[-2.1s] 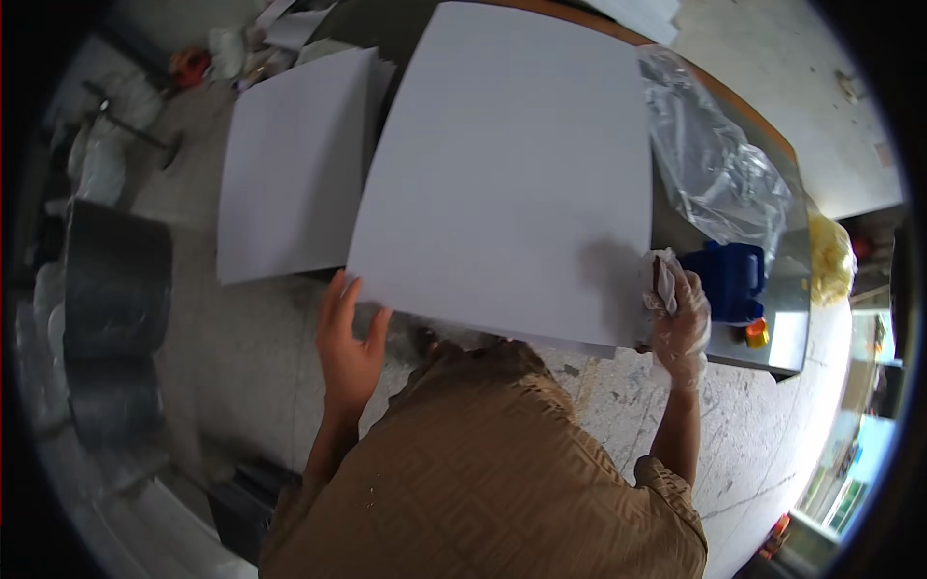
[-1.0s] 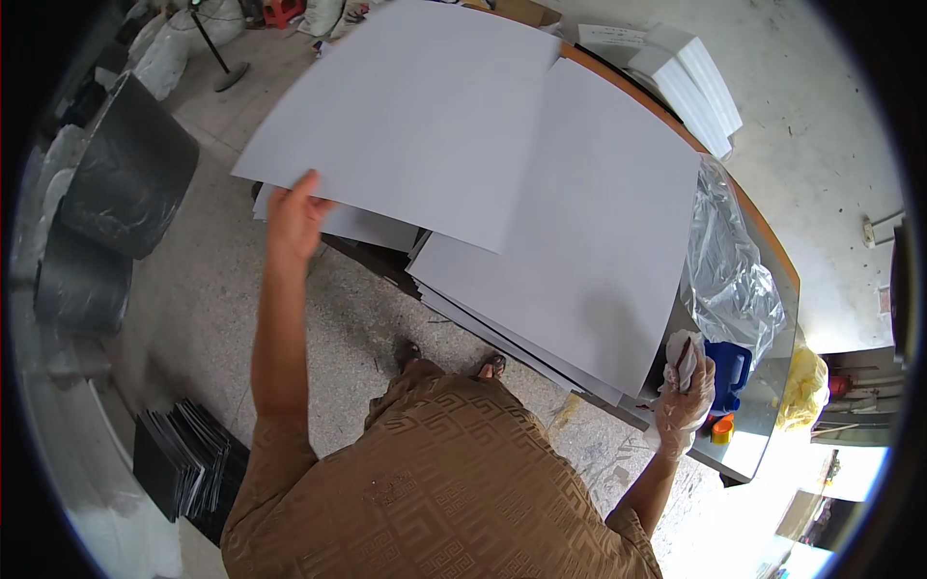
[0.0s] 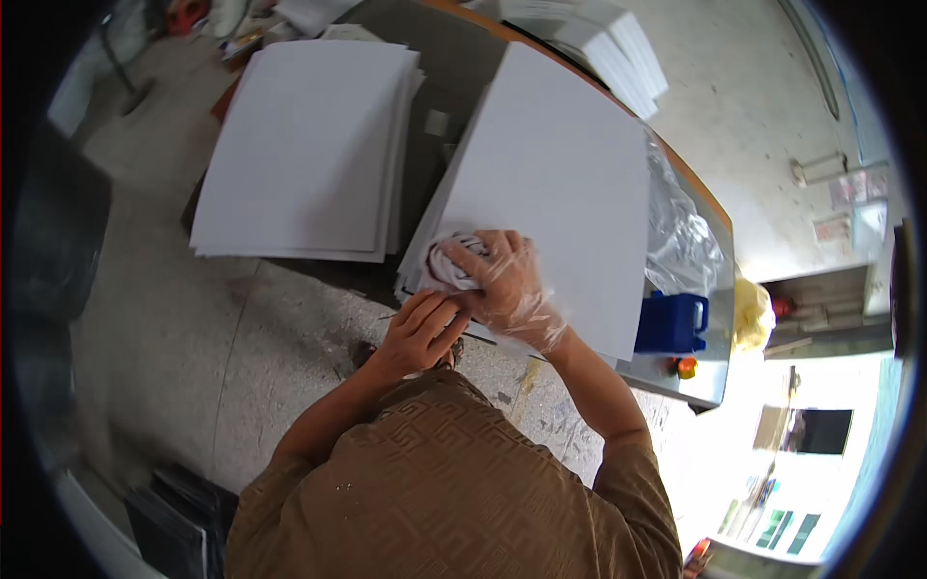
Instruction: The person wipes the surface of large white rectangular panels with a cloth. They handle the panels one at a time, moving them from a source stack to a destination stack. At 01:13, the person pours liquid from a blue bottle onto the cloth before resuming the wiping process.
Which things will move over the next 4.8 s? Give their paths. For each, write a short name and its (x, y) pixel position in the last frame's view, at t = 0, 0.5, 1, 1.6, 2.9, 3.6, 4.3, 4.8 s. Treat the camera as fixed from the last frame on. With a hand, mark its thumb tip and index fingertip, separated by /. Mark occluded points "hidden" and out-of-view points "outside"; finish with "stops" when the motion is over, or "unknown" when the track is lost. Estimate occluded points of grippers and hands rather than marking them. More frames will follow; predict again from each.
crumpled white cloth: (456, 261) (479, 120) (514, 42) (509, 326) (601, 99) (596, 337) (624, 169) (628, 315)
left hand: (454, 329)/(463, 317) (453, 331)/(440, 313) (441, 351)/(452, 356) (466, 342)/(455, 340) (460, 342)/(442, 342) (463, 333)/(433, 328) (454, 323)/(436, 304) (446, 301)/(423, 254)
right hand: (455, 289)/(449, 244) (473, 142)/(471, 117) (506, 40)/(516, 38) (514, 346)/(504, 300) (595, 111)/(594, 95) (589, 353)/(593, 317) (622, 186)/(616, 165) (620, 326)/(637, 301)

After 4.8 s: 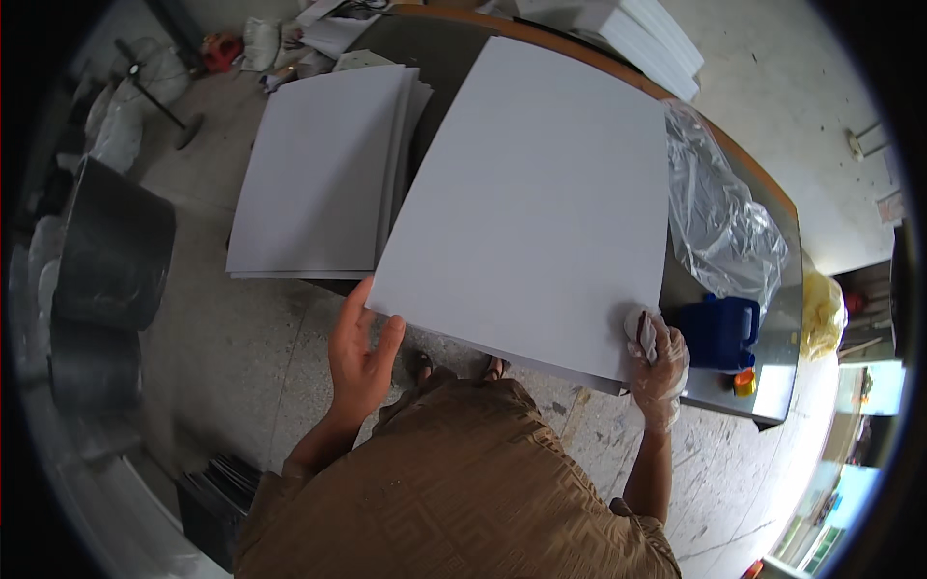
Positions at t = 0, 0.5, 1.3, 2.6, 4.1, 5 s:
crumpled white cloth: (642, 331) (666, 326) (518, 290) (520, 62) (583, 238) (602, 315)
large white rectangular panel: (536, 203) (471, 169) (325, 172) (315, 171) stops
left hand: (398, 320)/(377, 275) (375, 259)/(379, 249) (265, 255)/(262, 263) (470, 353)/(460, 342) (451, 363)/(439, 344) (435, 356)/(423, 334)
right hand: (634, 344)/(651, 315) (659, 335)/(671, 307) (510, 311)/(514, 263) (514, 69)/(526, 62) (585, 263)/(575, 217) (607, 343)/(606, 297)

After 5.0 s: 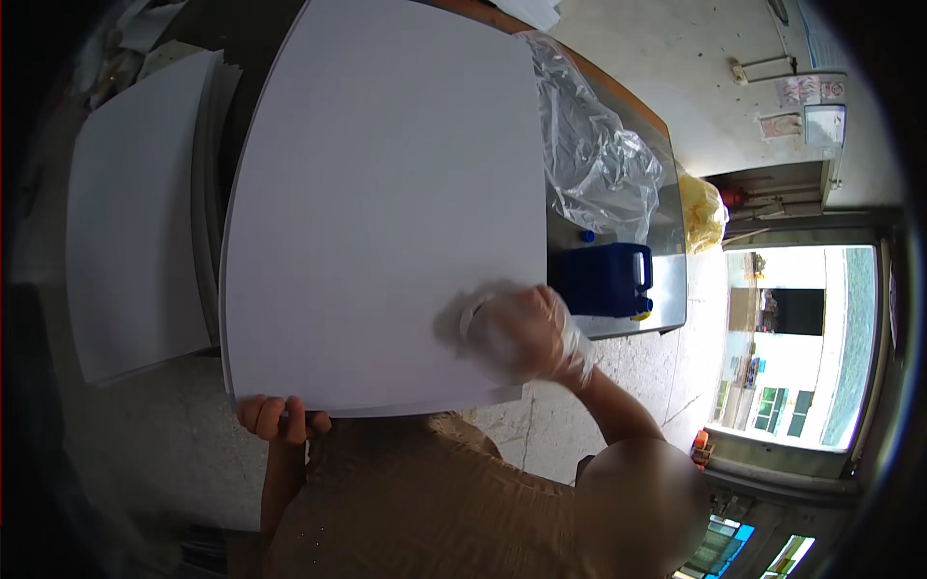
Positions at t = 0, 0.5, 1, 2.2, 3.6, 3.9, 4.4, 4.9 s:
crumpled white cloth: (484, 324) (521, 34) (535, 313) (532, 305) (526, 309) (603, 285) (555, 291) (384, 318)
large white rectangular panel: (388, 203) (388, 203) (388, 203) (379, 205) (384, 194) (345, 186) (107, 211) (138, 220)
left hand: (318, 423)/(296, 403) (308, 418)/(288, 409) (279, 399)/(235, 378) (258, 387)/(217, 352) (394, 394)/(394, 360) (281, 359)/(283, 317) (107, 348)/(106, 330) (130, 358)/(124, 359)
right hand: (495, 348)/(486, 308) (509, 38)/(527, 30) (528, 324)/(541, 297) (526, 318)/(537, 295) (522, 322)/(537, 296) (596, 297)/(611, 275) (544, 304)/(565, 276) (389, 338)/(382, 299)

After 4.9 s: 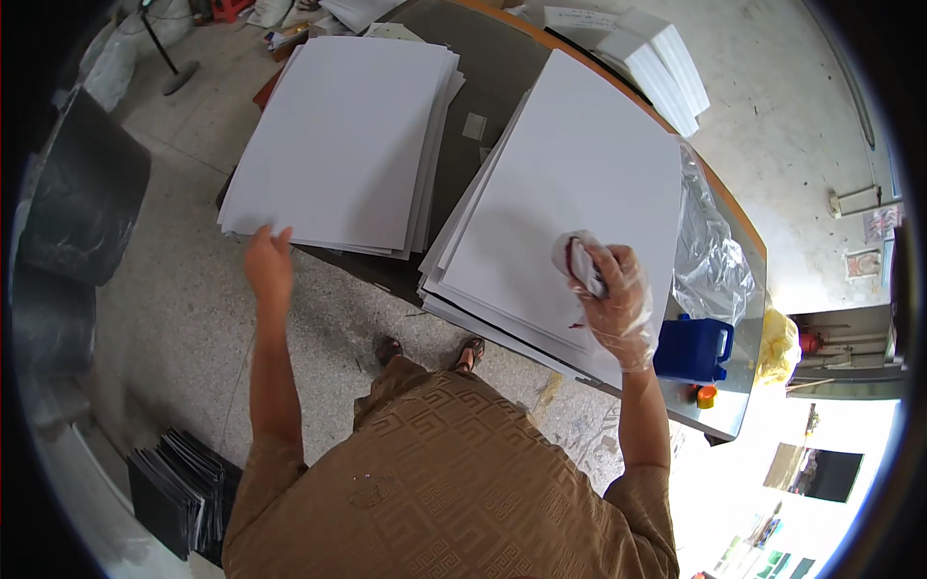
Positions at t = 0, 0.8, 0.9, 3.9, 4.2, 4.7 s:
crumpled white cloth: (579, 262) (523, 151) (527, 133) (633, 281) (680, 142) (643, 302)
left hand: (285, 228)/(275, 227) (479, 327)/(483, 322) (479, 327)/(484, 325) (465, 337)/(448, 327) (461, 339)/(445, 334) (470, 321)/(457, 305)
right hand: (572, 283)/(588, 245) (519, 185)/(511, 149) (528, 156)/(524, 125) (625, 304)/(632, 274) (667, 147)/(679, 146) (636, 315)/(651, 288)

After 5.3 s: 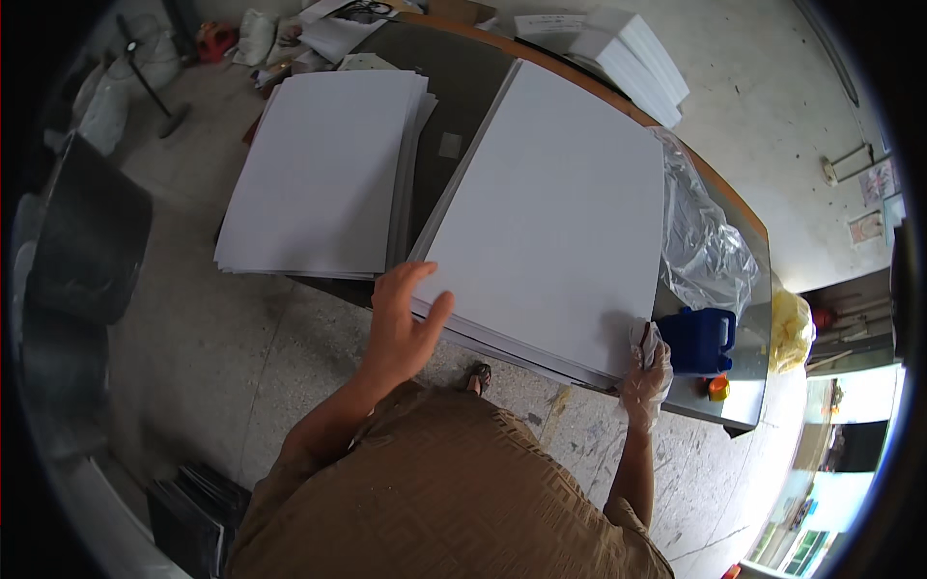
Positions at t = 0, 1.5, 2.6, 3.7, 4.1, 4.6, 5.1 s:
crumpled white cloth: (646, 343) (584, 295) (542, 85) (594, 95) (554, 233) (613, 146) (600, 286)
large white rectangular panel: (553, 214) (324, 171) (331, 166) stops
left hand: (448, 300)/(430, 265) (270, 263)/(269, 265) (472, 348)/(470, 335) (466, 363)/(455, 347) (458, 356)/(448, 334) (455, 365)/(442, 339) (444, 360)/(430, 329)
right hand: (638, 348)/(646, 333) (572, 316)/(590, 279) (534, 91)/(546, 78) (575, 104)/(589, 95) (550, 252)/(555, 220) (605, 160)/(608, 146) (593, 297)/(596, 263)

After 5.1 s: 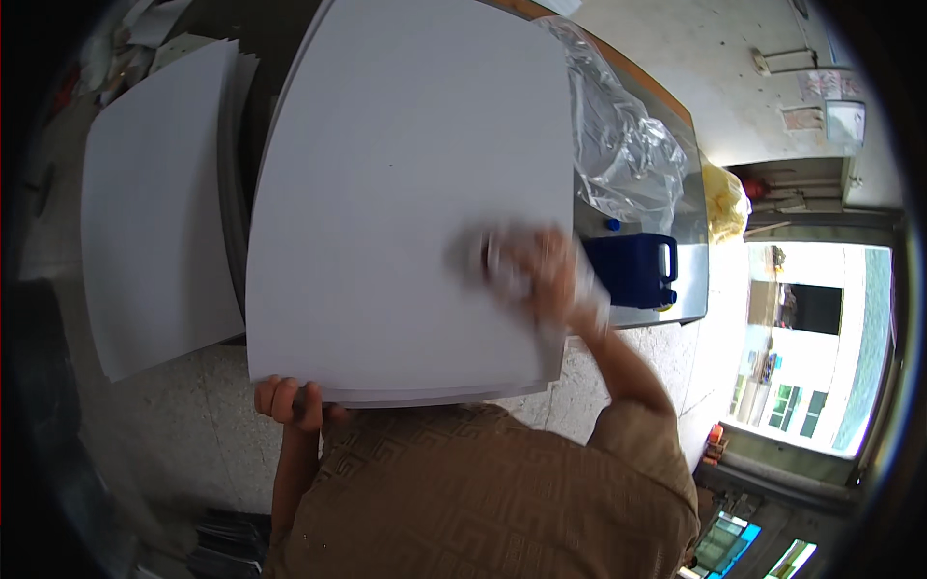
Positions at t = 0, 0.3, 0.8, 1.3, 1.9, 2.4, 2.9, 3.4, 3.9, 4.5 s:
crumpled white cloth: (504, 261) (513, 302) (542, 26) (566, 319) (566, 307) (603, 300) (373, 294) (298, 337) (311, 159) (380, 21)
large white rectangular panel: (410, 188) (410, 188) (410, 188) (410, 188) (418, 185) (242, 157) (151, 211) (154, 220) stops
left hand: (340, 421)/(312, 392) (339, 416)/(312, 387) (320, 410)/(303, 392) (299, 374)/(249, 346) (283, 375)/(274, 341) (158, 351)/(156, 322) (131, 338)/(132, 327) (280, 399)/(273, 396) (360, 387)/(344, 381) (357, 398)/(345, 394)
right hand: (497, 275)/(493, 233) (510, 319)/(507, 273) (530, 30)/(545, 22) (547, 330)/(568, 299) (557, 318)/(573, 291) (590, 309)/(612, 279) (390, 320)/(380, 280) (324, 353)/(291, 320) (325, 181)/(310, 137) (369, 41)/(391, 17)

